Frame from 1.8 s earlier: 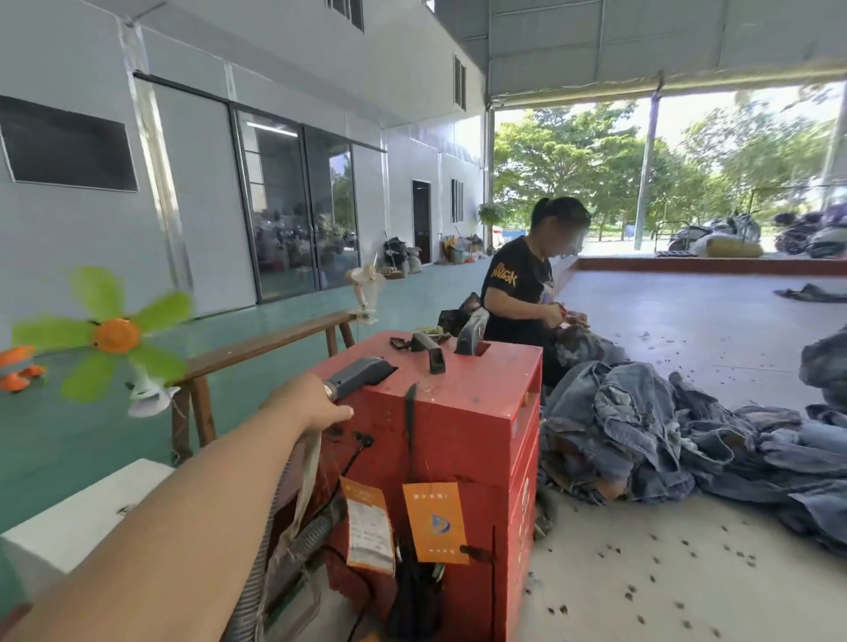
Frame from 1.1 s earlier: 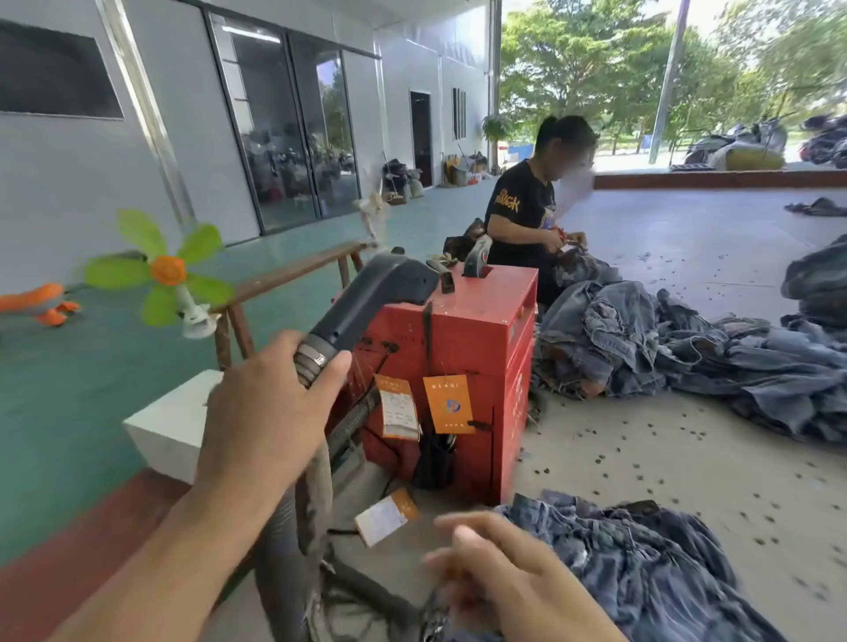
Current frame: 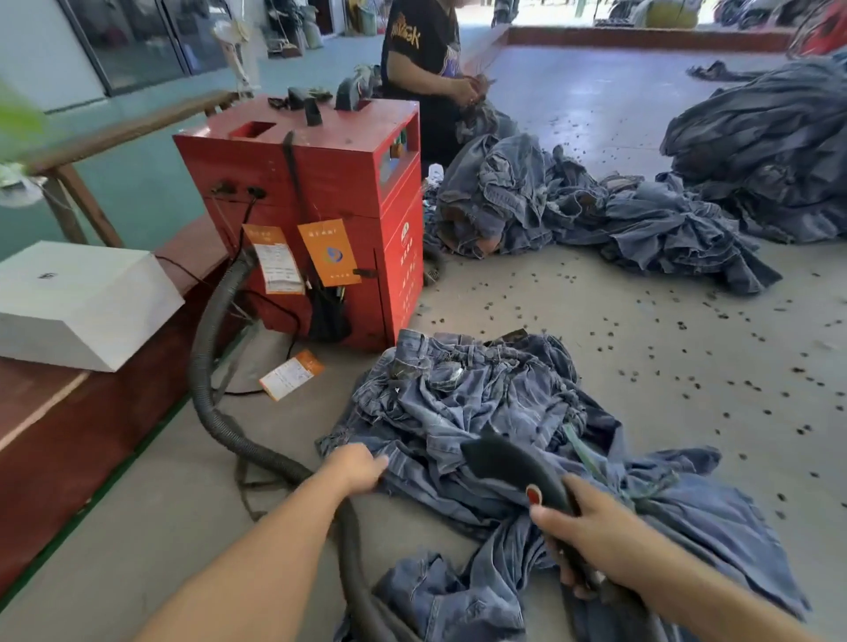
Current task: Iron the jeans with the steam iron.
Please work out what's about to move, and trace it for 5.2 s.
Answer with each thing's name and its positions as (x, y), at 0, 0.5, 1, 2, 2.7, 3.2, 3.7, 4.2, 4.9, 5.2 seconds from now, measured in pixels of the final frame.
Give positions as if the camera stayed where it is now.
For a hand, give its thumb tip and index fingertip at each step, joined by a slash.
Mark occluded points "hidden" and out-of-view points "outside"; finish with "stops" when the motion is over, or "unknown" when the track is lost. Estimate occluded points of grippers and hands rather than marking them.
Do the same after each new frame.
black handheld steam iron with hose: (532, 477) (551, 475) (570, 473) (584, 499) (570, 550) (535, 489) (530, 486) (524, 558) (565, 516) (556, 488)
blue denim jeans: (430, 483) (452, 526) (475, 572) (440, 565) (421, 580) (441, 588) (436, 590) (433, 614) (438, 608) (447, 603)

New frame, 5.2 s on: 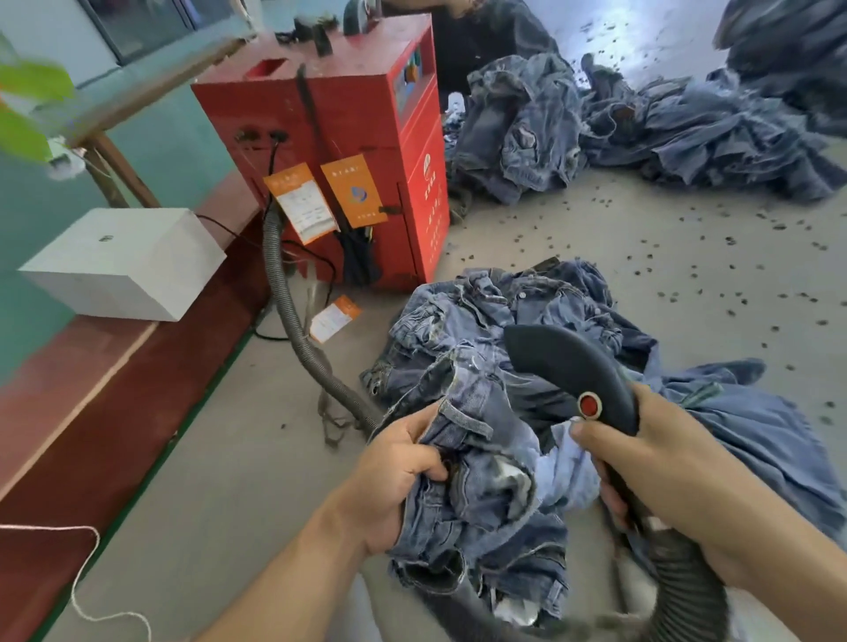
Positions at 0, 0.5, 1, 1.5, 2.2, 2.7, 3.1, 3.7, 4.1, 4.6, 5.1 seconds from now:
black handheld steam iron with hose: (584, 373) (600, 371) (557, 403) (592, 374) (535, 419) (576, 386) (581, 383) (528, 446) (515, 476) (531, 388) (553, 425)
blue denim jeans: (484, 474) (489, 473) (490, 485) (496, 483) (472, 482) (482, 490) (484, 486) (452, 470) (450, 488) stops
left hand: (447, 481)/(487, 407) (452, 446)/(483, 390) (458, 452)/(504, 398) (454, 463)/(500, 403) (418, 458)/(451, 423) (438, 423)/(480, 438) (434, 423)/(463, 424) (383, 374)/(441, 395) (403, 370)/(441, 390) (421, 409)/(454, 426) (405, 380)/(438, 403)
right hand: (578, 431)/(594, 434) (583, 422)/(603, 417) (554, 449)/(581, 451) (588, 423)/(614, 430) (534, 472)/(553, 476) (562, 431)/(578, 436) (572, 429)/(592, 434) (525, 500)/(547, 503) (504, 532)/(524, 533) (516, 429)/(528, 432) (532, 478)/(546, 484)

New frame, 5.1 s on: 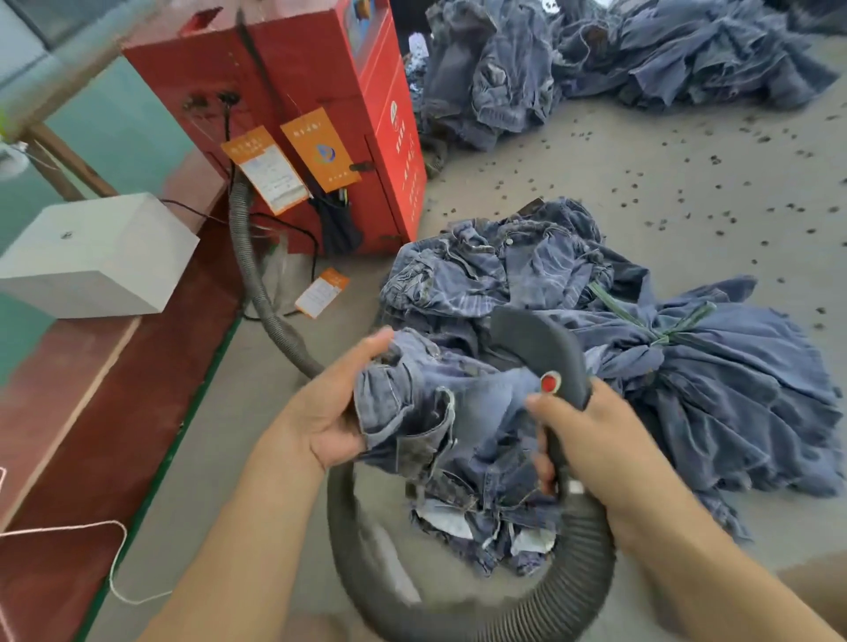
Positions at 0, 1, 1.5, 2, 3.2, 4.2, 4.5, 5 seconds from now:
black handheld steam iron with hose: (549, 356) (533, 308) (598, 308) (587, 328) (564, 323) (596, 326) (577, 369) (552, 316)
blue denim jeans: (457, 430) (469, 419) (479, 419) (479, 421) (493, 425) (495, 427) (484, 424) (492, 423)
left hand: (396, 332)/(433, 353) (359, 320)/(473, 339) (394, 332)/(474, 349) (433, 396)/(439, 367) (444, 340)/(463, 351) (466, 365)/(455, 339) (434, 366)/(436, 333) (455, 371)/(471, 328)
right hand: (534, 410)/(548, 413) (510, 363)/(543, 365) (567, 359)/(587, 355) (565, 398)/(582, 374) (543, 385)/(574, 386) (575, 386)/(611, 395) (560, 434)/(587, 420) (530, 376)/(566, 364)

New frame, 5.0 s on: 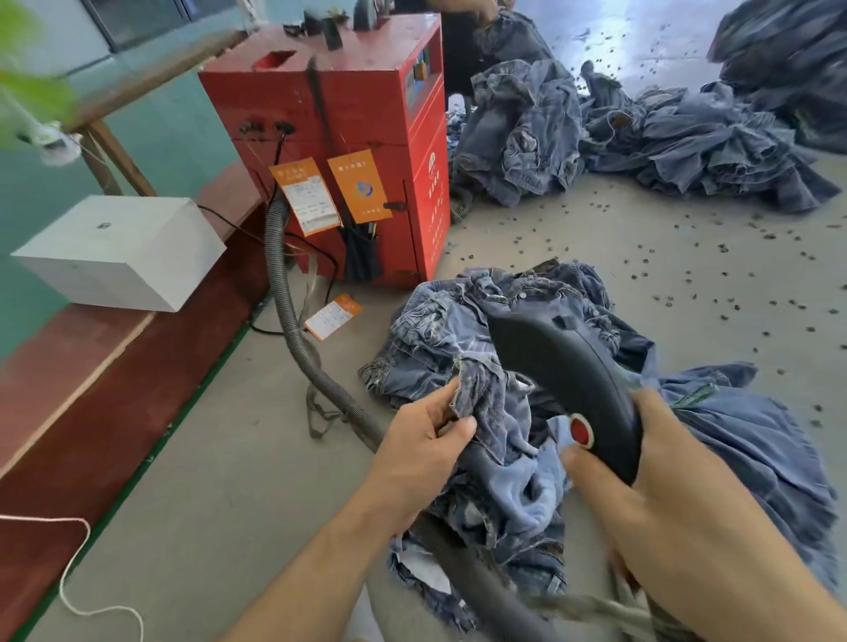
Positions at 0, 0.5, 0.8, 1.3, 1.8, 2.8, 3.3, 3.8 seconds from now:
black handheld steam iron with hose: (580, 384) (543, 423) (591, 407) (600, 409) (606, 405) hidden hidden hidden
blue denim jeans: (500, 477) (497, 498) (495, 469) (494, 463) (499, 464) hidden hidden hidden
left hand: (469, 419)/(490, 379) (461, 421)/(476, 378) (452, 419)/(471, 395) (449, 406)/(480, 407) (472, 457)/(464, 392) unknown
right hand: (553, 437)/(589, 431) (524, 463)/(552, 469) (572, 462)/(594, 469) (573, 455)/(592, 470) (580, 455)/(593, 458) unknown

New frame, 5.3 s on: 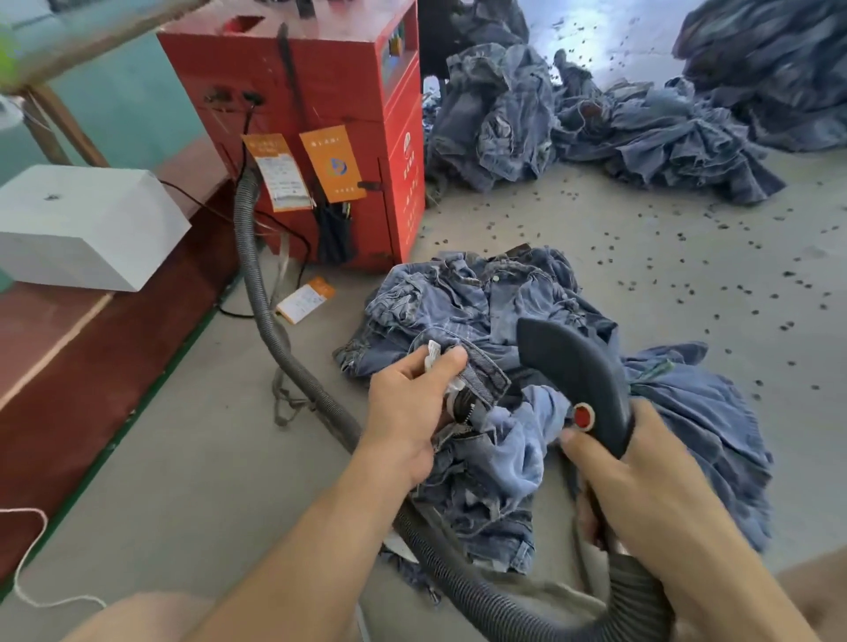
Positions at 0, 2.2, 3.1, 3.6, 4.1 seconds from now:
black handheld steam iron with hose: (586, 379) (546, 437) (530, 428) (531, 413) (583, 434)
blue denim jeans: (492, 450) (470, 465) (472, 487) (474, 480) (462, 472)
left hand: (465, 353)/(465, 349) (440, 388)/(453, 386) (451, 414)/(452, 390) (453, 421)/(474, 401) (427, 425)/(438, 428)
right hand: (566, 431)/(592, 439) (514, 475)/(541, 477) (508, 485)/(539, 465) (516, 462)/(538, 464) (559, 492)/(578, 480)

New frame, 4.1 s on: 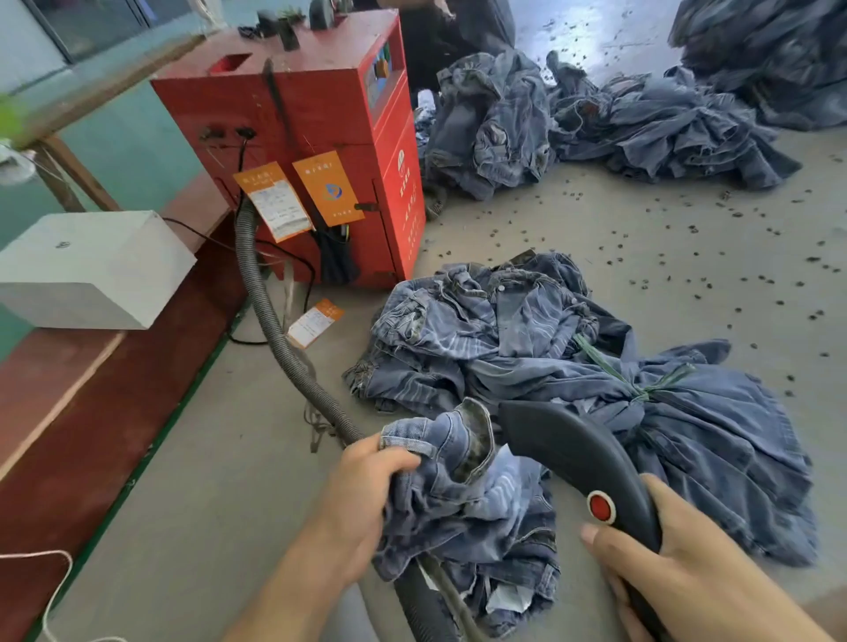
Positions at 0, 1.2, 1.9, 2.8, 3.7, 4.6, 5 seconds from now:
black handheld steam iron with hose: (592, 459) (563, 400) (514, 420) (508, 453) (585, 434) (551, 432) (544, 446)
blue denim jeans: (466, 506) (482, 503) (470, 514) (453, 508) (463, 497) (462, 489) (460, 496)
left hand: (427, 457)/(440, 459) (464, 515)/(485, 474) (470, 507)/(483, 457) (435, 482)/(449, 439) (430, 416)/(443, 424) (425, 412)/(464, 419) (437, 449)/(450, 430)
right hand: (569, 525)/(589, 510) (545, 451)/(570, 467) (502, 472)/(520, 465) (479, 504)/(510, 484) (556, 500)/(584, 478) (527, 479)/(553, 480) (523, 500)/(542, 484)

